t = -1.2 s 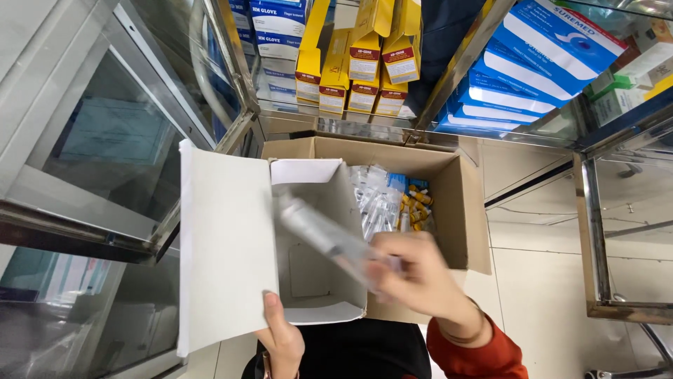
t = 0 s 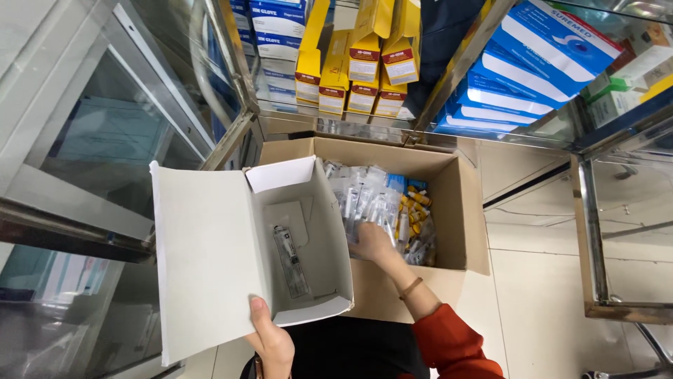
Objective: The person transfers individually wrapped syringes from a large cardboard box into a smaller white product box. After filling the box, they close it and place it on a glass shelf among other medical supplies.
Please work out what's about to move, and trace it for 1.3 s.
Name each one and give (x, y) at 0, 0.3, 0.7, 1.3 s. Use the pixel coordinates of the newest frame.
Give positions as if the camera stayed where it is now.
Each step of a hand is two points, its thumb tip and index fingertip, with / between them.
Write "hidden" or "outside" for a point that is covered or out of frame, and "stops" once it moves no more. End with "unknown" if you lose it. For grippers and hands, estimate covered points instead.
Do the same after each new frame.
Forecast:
syringe in clear wrapper: (290, 260) (287, 261) (289, 259) (274, 254)
syringe in clear wrapper: hidden (368, 204) (311, 244) (296, 247)
left hand: (255, 302)/(247, 288) (256, 304)/(250, 289) (277, 302)/(267, 285) (249, 307)/(234, 284)
right hand: (347, 244)/(365, 237) (376, 218)/(381, 230) (312, 258)/(332, 264) (355, 227)/(389, 213)

